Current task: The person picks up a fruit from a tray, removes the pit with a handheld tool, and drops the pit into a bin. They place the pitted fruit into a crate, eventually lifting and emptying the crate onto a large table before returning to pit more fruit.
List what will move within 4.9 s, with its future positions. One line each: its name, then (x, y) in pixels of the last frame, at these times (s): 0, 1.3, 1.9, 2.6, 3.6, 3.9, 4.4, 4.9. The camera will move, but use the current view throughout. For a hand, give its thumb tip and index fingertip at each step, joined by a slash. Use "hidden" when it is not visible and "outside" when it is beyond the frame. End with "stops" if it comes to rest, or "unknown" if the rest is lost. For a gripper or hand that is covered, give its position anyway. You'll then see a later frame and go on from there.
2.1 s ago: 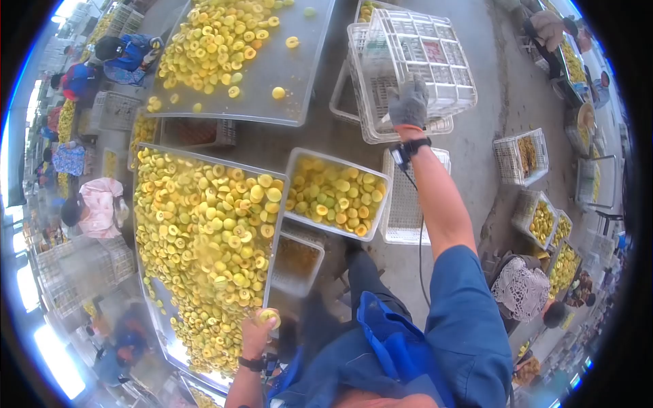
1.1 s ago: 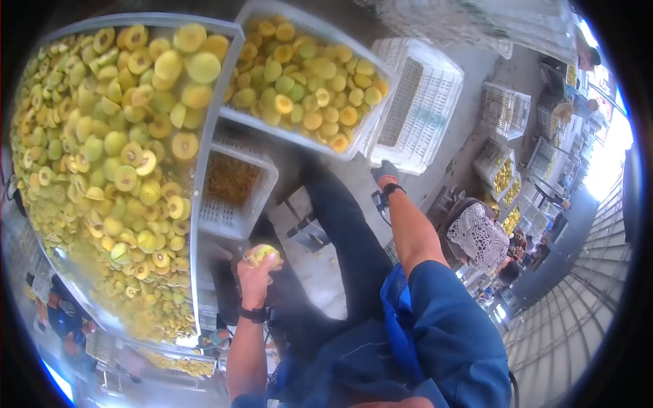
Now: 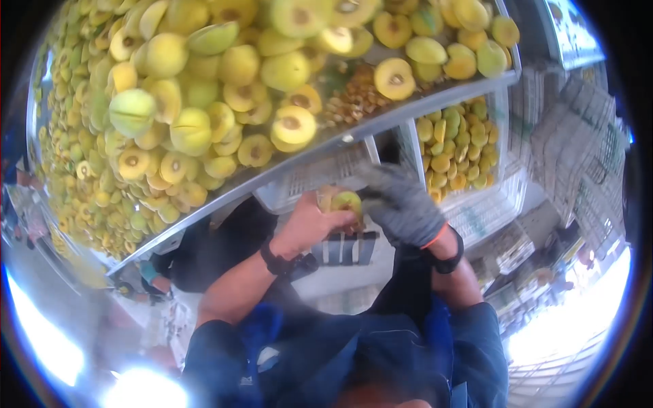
wooden-handled pitting tool: (325, 199) (263, 291) (225, 260) (272, 234) (292, 242) (290, 255) (297, 259) (298, 261)
yellow peach half: (346, 204) (273, 295) (260, 230) (279, 205) (292, 226) (292, 224) (298, 241) (297, 244)
left hand: (353, 218)/(356, 206) (278, 300)/(287, 289) (248, 270)/(249, 246) (277, 244)/(279, 239) (299, 248)/(305, 250) (292, 259)/(301, 261) (301, 265)/(308, 262) (295, 266)/(308, 263)
right hand: (368, 204)/(357, 175) (285, 298)/(281, 301) (262, 240)/(246, 217) (284, 215)/(280, 190) (298, 229)/(279, 216) (298, 228)/(286, 214) (304, 241)/(284, 236) (301, 243)/(284, 240)

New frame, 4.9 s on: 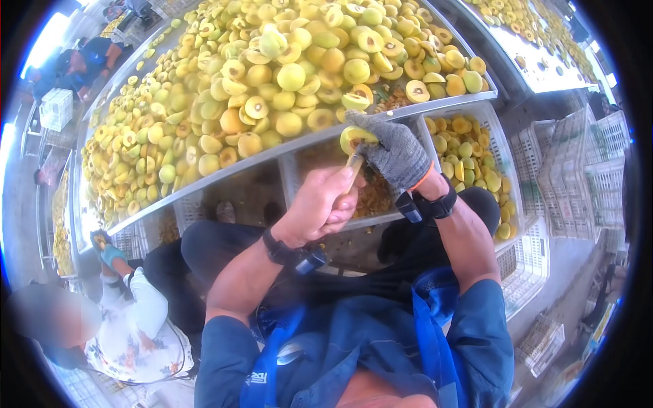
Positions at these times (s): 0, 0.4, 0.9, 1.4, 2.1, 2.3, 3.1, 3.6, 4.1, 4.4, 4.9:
wooden-handled pitting tool: (353, 166) (352, 170) (344, 174) (345, 184) (343, 197) (338, 188) (338, 198) (333, 182) (308, 158) (321, 158) (331, 152)
yellow peach half: (357, 139) (358, 144) (353, 147) (352, 159) (347, 173) (344, 159) hidden hidden hidden hidden hidden
yellow peach half: (355, 101) (355, 101) (355, 101) (355, 101) (355, 101) (355, 101) (355, 101) (340, 103) (335, 117) (333, 133) (345, 133)
left hand: (349, 168)/(361, 186) (348, 172)/(360, 190) (342, 178)/(349, 197) (337, 181)/(348, 206) (335, 194)/(345, 219) (329, 184)/(342, 209) (336, 206)/(323, 206) (333, 195)/(321, 192) (312, 167)/(315, 180) (327, 165)/(327, 175) (336, 161)/(333, 165)
right hand: (360, 146)/(350, 117) (357, 153)/(348, 127) (356, 158)/(345, 131) (355, 171)/(341, 147) (354, 182)/(335, 156) (349, 170)/(336, 145) (458, 119)/(462, 109) (339, 106)/(347, 93) (339, 121)/(335, 95) (337, 143)/(338, 115) (344, 139)/(351, 117)

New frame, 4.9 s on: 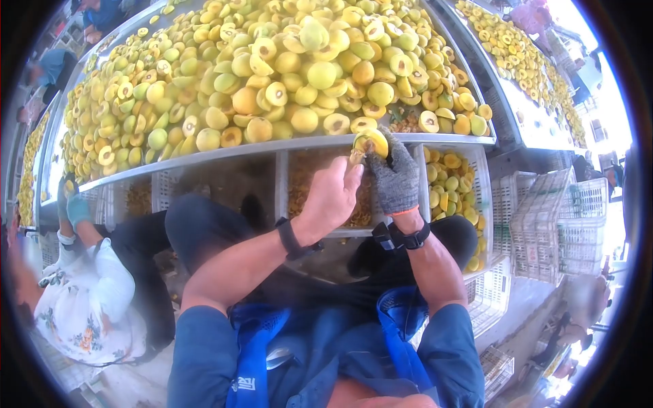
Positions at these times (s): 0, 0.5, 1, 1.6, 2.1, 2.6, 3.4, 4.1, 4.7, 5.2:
wooden-handled pitting tool: (355, 159) (358, 161) (362, 166) (359, 172) (358, 176) (357, 184) (334, 186) (339, 187) (336, 164) (348, 166)
yellow peach half: (370, 144) (367, 142) (366, 152) (366, 154) (365, 154) (368, 159) (386, 160) hidden hidden hidden
yellow peach half: (364, 124) (364, 124) (364, 124) (364, 124) (364, 124) (364, 124) (364, 124) (361, 125) (369, 118) (362, 147)
left hand: (360, 168)/(353, 171) (362, 169)/(354, 181) (364, 171)/(359, 183) (364, 180)/(354, 197) (360, 178)/(360, 196) (349, 177)/(359, 200) (328, 190)/(316, 188) (337, 199)/(325, 193) (338, 174)/(331, 184) (353, 175)/(351, 189)
right hand: (369, 150)/(379, 130) (370, 151)/(380, 125) (376, 155)/(376, 128) (373, 160)/(367, 133) (369, 158)/(365, 129) (369, 164)/(365, 137) (390, 167)/(390, 146) (366, 127)/(377, 122) (371, 126)/(376, 99) (366, 159)/(377, 131)

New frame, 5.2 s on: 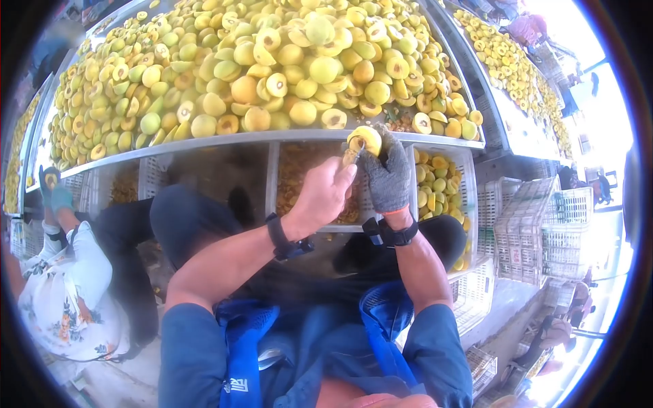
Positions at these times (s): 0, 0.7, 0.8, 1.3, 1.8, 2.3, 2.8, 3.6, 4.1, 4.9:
wooden-handled pitting tool: (349, 158) (363, 166) (365, 168) (367, 174) (361, 166) (358, 175) (357, 166) (343, 169) (343, 171) (338, 171)
yellow peach half: (364, 141) (376, 148) (379, 151) (384, 158) (371, 146) (368, 158) (367, 146) (357, 157) (349, 158) (350, 162)
left hand: (353, 168)/(350, 181) (363, 172)/(361, 191) (366, 174)/(364, 192) (367, 175)/(363, 197) (362, 169)/(353, 189) (358, 176)/(353, 197) (357, 171)/(352, 188) (351, 173)/(340, 189) (352, 175)/(339, 187) (349, 183)/(336, 188)
right hand: (366, 152)/(378, 127) (377, 157)/(385, 129) (378, 162)/(383, 131) (383, 166)/(384, 134) (367, 164)/(376, 133) (366, 166)/(366, 142) (360, 164)/(373, 134) (358, 166)/(358, 138) (354, 173)/(346, 148) (353, 170)/(350, 145)

